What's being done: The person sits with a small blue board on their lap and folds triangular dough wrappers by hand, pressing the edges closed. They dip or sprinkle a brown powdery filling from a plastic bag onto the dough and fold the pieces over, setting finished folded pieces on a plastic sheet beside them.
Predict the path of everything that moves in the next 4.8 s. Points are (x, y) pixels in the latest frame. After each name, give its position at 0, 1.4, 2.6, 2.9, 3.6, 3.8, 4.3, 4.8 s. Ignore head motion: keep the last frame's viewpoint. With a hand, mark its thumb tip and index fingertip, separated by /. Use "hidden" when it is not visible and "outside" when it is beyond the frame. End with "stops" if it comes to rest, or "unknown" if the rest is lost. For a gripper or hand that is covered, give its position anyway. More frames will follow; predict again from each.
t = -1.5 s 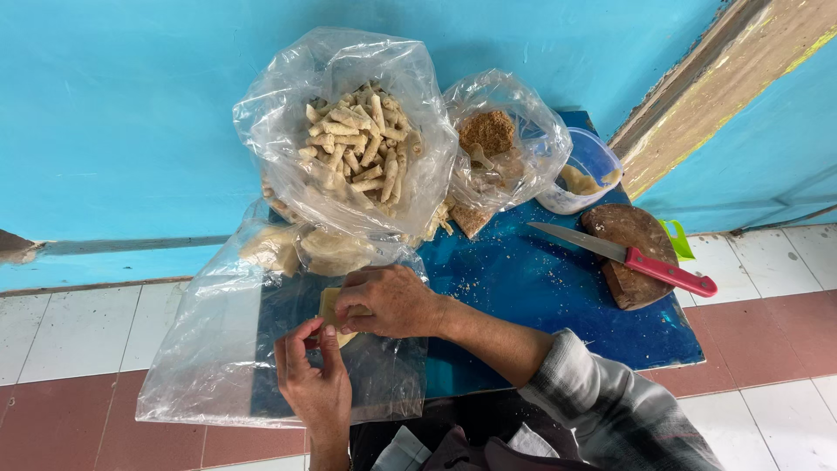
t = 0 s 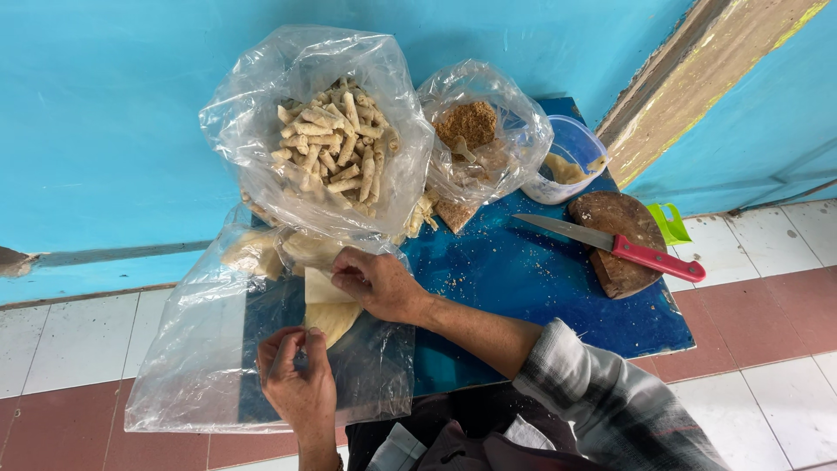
triangular dough wrapper: (326, 285) (466, 322) (472, 327) (469, 331) (478, 351) (477, 352) (479, 367) (468, 353)
left hand: (317, 330)/(314, 335) (304, 338)/(284, 333) (466, 353)/(459, 323) (449, 328)/(444, 307) (472, 349)/(470, 346) (471, 355)/(468, 349) (473, 356)/(466, 359) (469, 351)/(465, 347)
right hand: (335, 284)/(337, 275) (480, 349)/(473, 335) (478, 297)/(472, 288) (465, 314)/(470, 306) (483, 359)/(484, 336) (487, 360)/(486, 338) (484, 361)/(483, 352) (479, 355)/(480, 341)

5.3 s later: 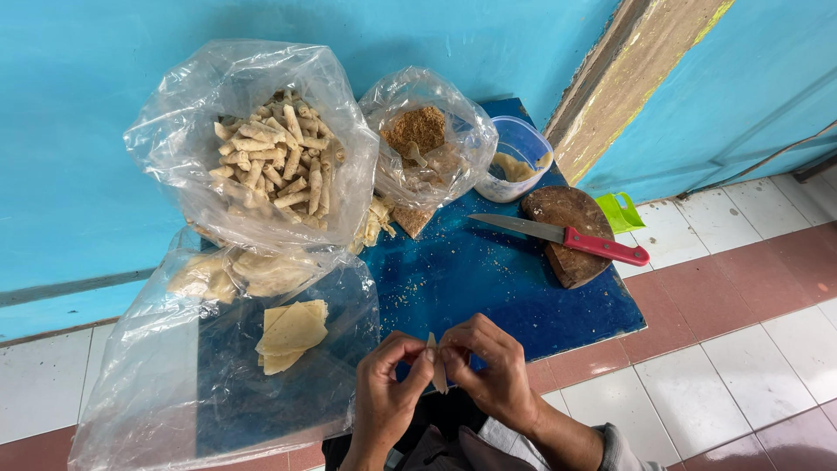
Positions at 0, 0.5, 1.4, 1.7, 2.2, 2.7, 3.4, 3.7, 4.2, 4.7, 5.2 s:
triangular dough wrapper: (437, 364) (426, 364) (412, 369) (412, 363) (417, 358) (400, 336) (419, 337) (436, 336) stops
left hand: (433, 349)/(433, 356) (429, 351)/(429, 359) (418, 354)/(421, 361) (415, 344)/(423, 352) (418, 345)/(426, 343) (421, 345)/(414, 333) (420, 329)/(422, 331) (430, 329)/(433, 326) (427, 344)/(412, 319) (419, 333)/(411, 325) (381, 296)/(377, 284)
right hand: (443, 350)/(444, 340) (442, 357)/(437, 350) (426, 368)/(421, 346) (424, 357)/(423, 343) (434, 347)/(434, 339) (426, 338)/(421, 330) (401, 227)/(395, 213) (445, 317)/(432, 309) (443, 332)/(449, 310) (391, 219)/(394, 213) (403, 236)/(403, 228)

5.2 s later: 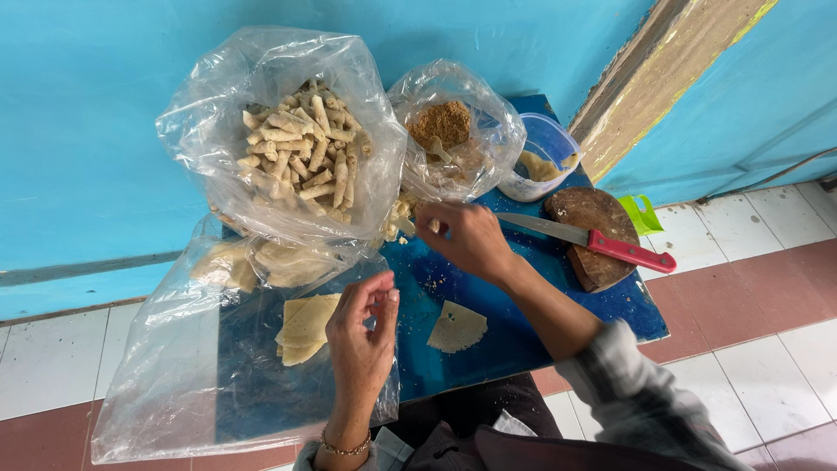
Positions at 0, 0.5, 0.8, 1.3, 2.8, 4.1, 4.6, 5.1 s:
small dough scrap: (434, 225) (446, 310) (447, 318) (444, 314) (402, 321) hidden hidden hidden
left hand: (398, 291)/(394, 279) (442, 318)/(443, 305) (432, 310)/(433, 314) (443, 320)/(440, 323) (402, 320)/(403, 303) (467, 351)/(448, 315) stops
right hand: (421, 231)/(421, 223) (461, 302)/(455, 296) (460, 335)/(453, 299) (452, 323)/(449, 310) (467, 321)/(455, 310) (494, 174)/(513, 140) (496, 207)/(496, 153) (494, 191)/(505, 153)

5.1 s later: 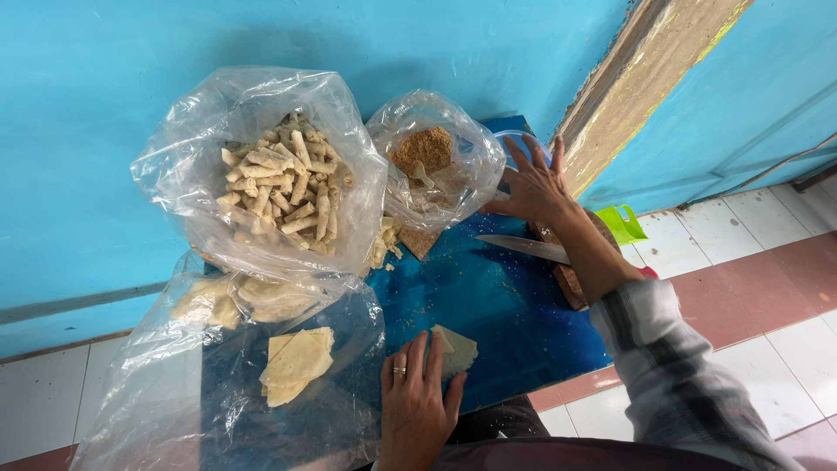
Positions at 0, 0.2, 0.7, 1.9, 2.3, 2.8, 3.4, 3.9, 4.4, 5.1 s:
small white plastic spoon: (421, 174) (421, 174) (421, 174) (421, 174) (421, 174) (424, 175) (424, 170) (432, 170) (456, 332) (450, 345)
left hand: (461, 376)/(434, 337) (458, 374)/(434, 338) (450, 371)/(434, 338) (460, 379)/(443, 348) (448, 372)/(441, 348) (444, 376)/(439, 350) (448, 375)/(444, 355) (439, 367)/(440, 351) (440, 376)/(437, 345) (431, 362)/(418, 328)
right hand: (480, 210)/(489, 171) (495, 205)/(512, 175) (465, 347)/(444, 331) (482, 346)/(452, 331) (491, 376)/(457, 371) (425, 177)/(437, 175) (444, 165)/(448, 175) (466, 176)/(458, 184) (494, 331)/(490, 328) (500, 344)/(485, 333)

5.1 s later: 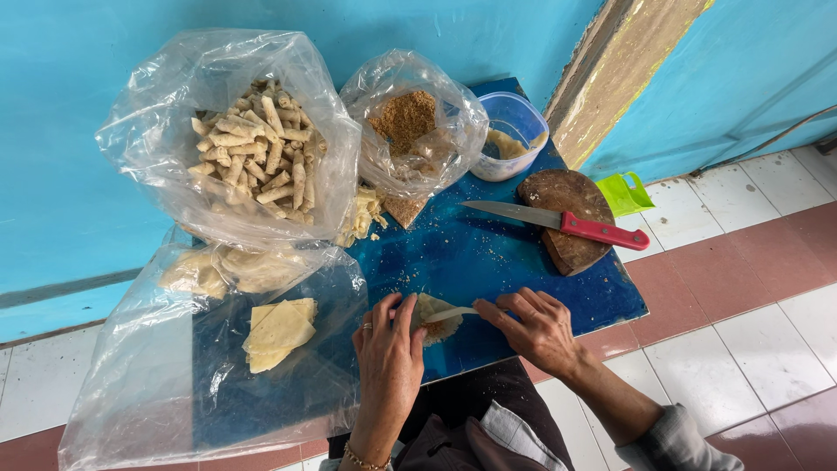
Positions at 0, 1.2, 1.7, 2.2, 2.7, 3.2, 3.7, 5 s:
triangular dough wrapper: (437, 319) (435, 321) (433, 318) (430, 316) (425, 313) (427, 311) (423, 305) (424, 305)
small white plastic spoon: (443, 315) (408, 126) stops
left hand: (424, 333)/(410, 299) (417, 339)/(404, 335) (420, 336)/(413, 332) (432, 346)/(427, 325) (429, 332)/(425, 329) (424, 322)/(418, 322) (422, 319)/(419, 319) (418, 317)/(417, 308)
right hand: (492, 314)/(476, 303) (461, 321)/(466, 308) (452, 324)/(458, 311) (449, 346)/(446, 325) (435, 323)/(436, 313) (444, 336)/(435, 322) (434, 314)/(435, 306) (431, 320)/(432, 303)

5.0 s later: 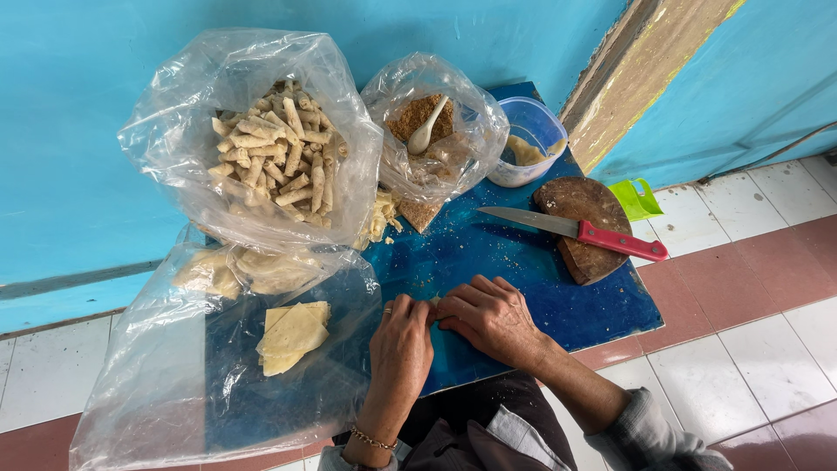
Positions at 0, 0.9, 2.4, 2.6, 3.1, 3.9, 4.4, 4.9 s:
triangular dough wrapper: (433, 309) (433, 303) (364, 323) hidden hidden hidden hidden hidden
triangular dough wrapper: (294, 332) (294, 332) (294, 332) (294, 332) (290, 327) (437, 326) (439, 332) (440, 333)
left hand: (427, 320)/(426, 311) (428, 314)/(427, 299) (369, 358)/(362, 349) (282, 347)/(274, 343) (311, 321)/(305, 320) (420, 348)/(420, 333) (427, 355)/(421, 347) (429, 357)/(422, 348)
right hand: (440, 324)/(442, 307) (454, 313)/(438, 295) (389, 324)/(369, 308) (311, 163)/(297, 111) (322, 342)/(320, 315) (441, 353)/(431, 324) (504, 206)/(509, 151) (502, 199)/(502, 154)

